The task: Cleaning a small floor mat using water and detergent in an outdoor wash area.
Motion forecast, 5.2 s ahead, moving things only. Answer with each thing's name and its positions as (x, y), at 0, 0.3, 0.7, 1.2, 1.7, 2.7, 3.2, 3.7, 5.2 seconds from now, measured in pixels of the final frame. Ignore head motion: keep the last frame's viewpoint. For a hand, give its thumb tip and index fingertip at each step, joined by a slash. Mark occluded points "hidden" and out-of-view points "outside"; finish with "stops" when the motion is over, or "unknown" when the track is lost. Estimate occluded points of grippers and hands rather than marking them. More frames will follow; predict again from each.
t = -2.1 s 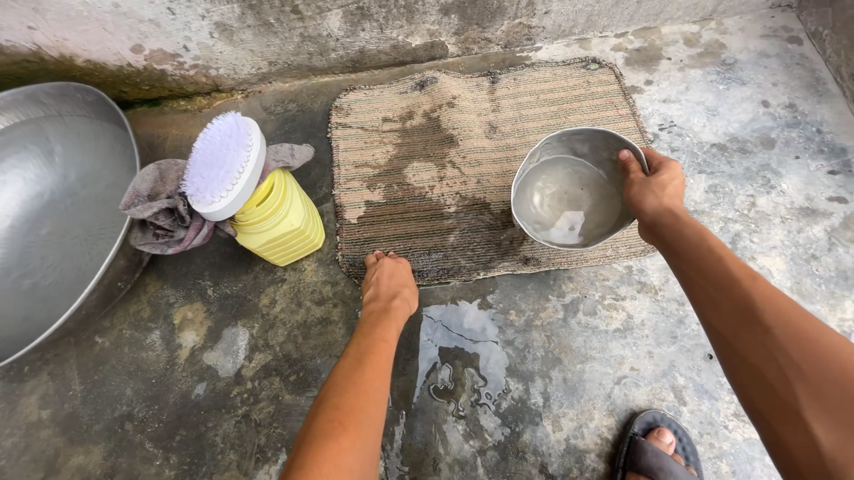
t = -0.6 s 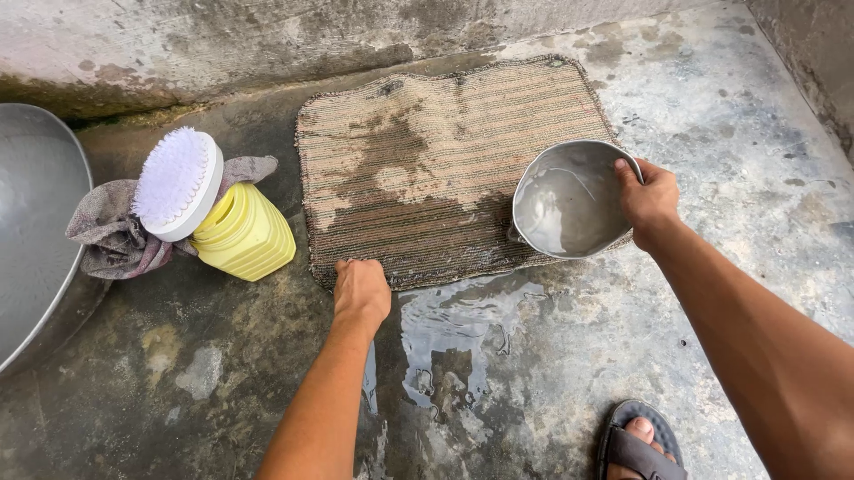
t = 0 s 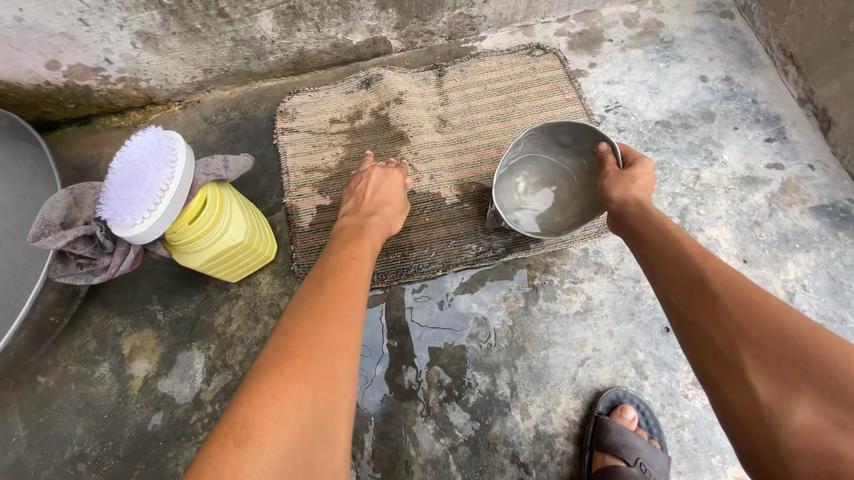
small metal bowl: (555, 180) (588, 170) (604, 173) (642, 161) (676, 165) (562, 134) (326, 58) (0, 67) outside
left hand: (394, 185)/(404, 162) (404, 174)/(408, 158) (424, 163)/(427, 147) (456, 151)/(458, 133) (472, 155)/(476, 135) (442, 125)/(446, 102) (265, 107)/(219, 23) outside outside
right hand: (602, 147)/(598, 149) (638, 134)/(632, 136) (655, 137)/(651, 140) (701, 126)/(698, 124) (740, 129)/(733, 117) (600, 88)/(584, 59) outside outside outside

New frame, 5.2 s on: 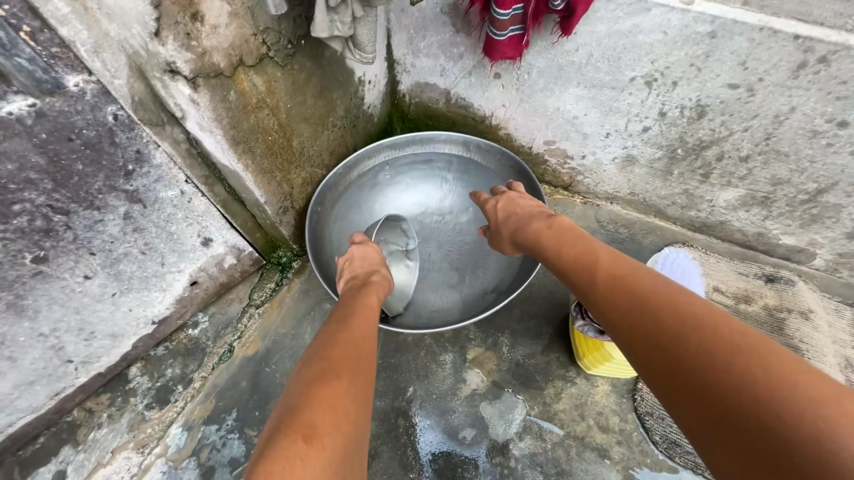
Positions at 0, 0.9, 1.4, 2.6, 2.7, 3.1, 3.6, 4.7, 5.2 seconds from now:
small metal bowl: (394, 264) (494, 208) (633, 151) (772, 310) (765, 309) (770, 333) (823, 381) outside outside
left hand: (371, 271)/(351, 243) (455, 235)/(458, 222) (579, 173)/(591, 154) (722, 201)/(673, 208) (729, 199)/(679, 202) (755, 193)/(698, 199) (808, 226)/(746, 221) (821, 297)/(810, 288) (824, 296)/(809, 287)
right hand: (482, 231)/(476, 188) (538, 225)/(553, 194) (694, 138)/(665, 167) (844, 326)/(827, 323) (837, 330)/(821, 326) (839, 350)/(827, 344) outside outside outside

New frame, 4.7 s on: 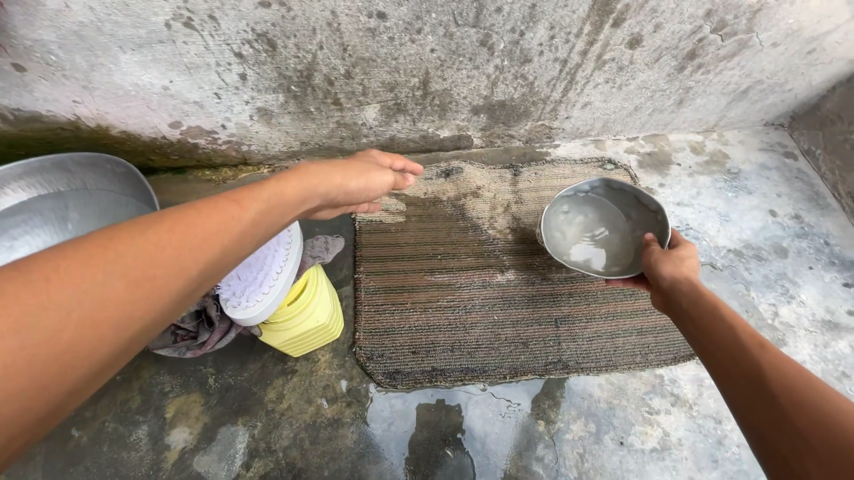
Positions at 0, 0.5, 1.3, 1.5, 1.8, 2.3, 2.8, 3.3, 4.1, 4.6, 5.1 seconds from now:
small metal bowl: (604, 228) (634, 235) (717, 238) (736, 232) (732, 219) (684, 178) (593, 163) (327, 84) outside outside (43, 353)
left hand: (411, 180)/(421, 170) (405, 180)/(413, 172) (391, 192)/(404, 180) (389, 197)/(409, 175) (395, 197)/(418, 174) (402, 195)/(424, 172) (380, 186)/(408, 166) (267, 137)/(234, 103) outside outside outside
right hand: (647, 236)/(641, 235) (677, 249)/(678, 240) (770, 261)/(777, 254) (809, 253)/(811, 260) (755, 260)/(828, 227) (711, 229)/(771, 165) (620, 209)/(664, 159) (421, 123)/(436, 33) (2, 175)/(12, 122) (48, 286)/(53, 261) (74, 294)/(84, 282)

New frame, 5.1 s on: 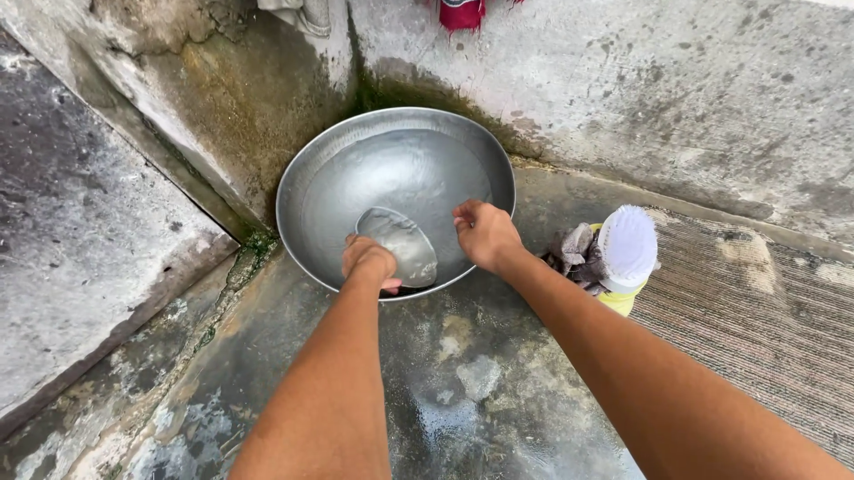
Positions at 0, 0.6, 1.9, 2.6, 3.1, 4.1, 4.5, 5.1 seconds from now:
small metal bowl: (398, 248) (440, 187) (842, 185) (843, 225) outside outside outside outside
left hand: (374, 249)/(353, 248) (409, 214)/(395, 205) (676, 150)/(657, 150) (638, 148)/(614, 153) (627, 163)/(610, 166) (720, 289)/(702, 274) (740, 322)/(724, 304) (662, 420)/(668, 370)
right hand: (461, 221)/(458, 214) (483, 200)/(481, 197) outside (837, 262)/outside outside outside outside outside

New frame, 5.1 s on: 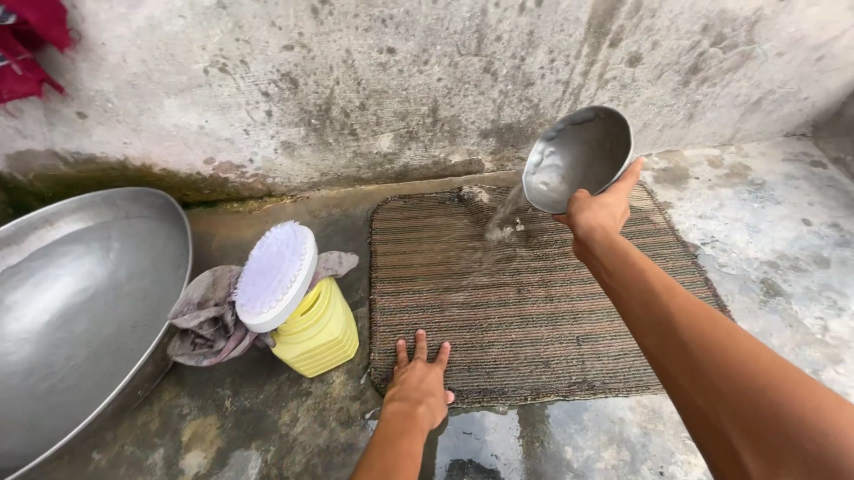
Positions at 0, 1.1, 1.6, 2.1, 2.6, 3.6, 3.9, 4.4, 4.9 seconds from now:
small metal bowl: (576, 160) (548, 171) (537, 195) (540, 216) (484, 185) (278, 133) (238, 157) (177, 211) (84, 245)
left hand: (447, 397)/(446, 342) (442, 410)/(453, 339) (468, 373)/(477, 289) (460, 396)/(456, 296) (437, 178)/(428, 208) (231, 160)/(248, 168) (188, 189)/(207, 207) (125, 225)/(147, 242) (11, 261)/(21, 248)
right hand: (581, 207)/(646, 159) (569, 210)/(608, 136) (552, 229)/(588, 192) (561, 247)/(591, 197) (514, 213)/(532, 181) (312, 159)/(323, 157) (278, 188)/(295, 193) (228, 238)/(247, 243) (170, 239)/(194, 212)

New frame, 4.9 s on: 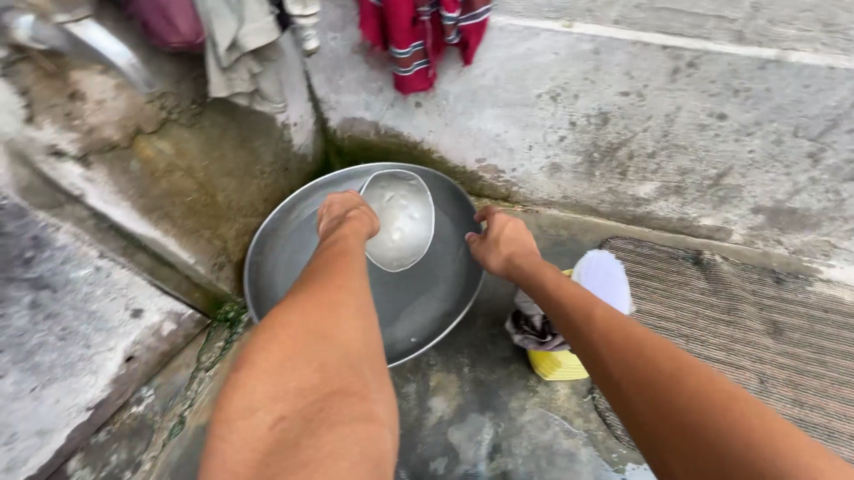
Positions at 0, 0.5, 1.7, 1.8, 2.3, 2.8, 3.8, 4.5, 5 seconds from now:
small metal bowl: (395, 220) (339, 249) (376, 222) (384, 230) (397, 193) (355, 239) (471, 174) (690, 190) (823, 253)
left hand: (357, 219)/(356, 211) (310, 246)/(305, 236) (362, 237)/(349, 225) (371, 231)/(356, 220) (380, 201)/(374, 198) (333, 254)/(309, 213) (447, 202)/(445, 187) (652, 209)/(655, 197) (776, 219)/(744, 222)
right hand: (470, 236)/(482, 218) (385, 261)/(393, 242) (397, 231)/(398, 212) (419, 229)/(418, 210) (494, 223)/(493, 200) (488, 225)/(486, 217) (528, 188)/(549, 177) (746, 195)/(716, 217) (836, 294)/(842, 276)

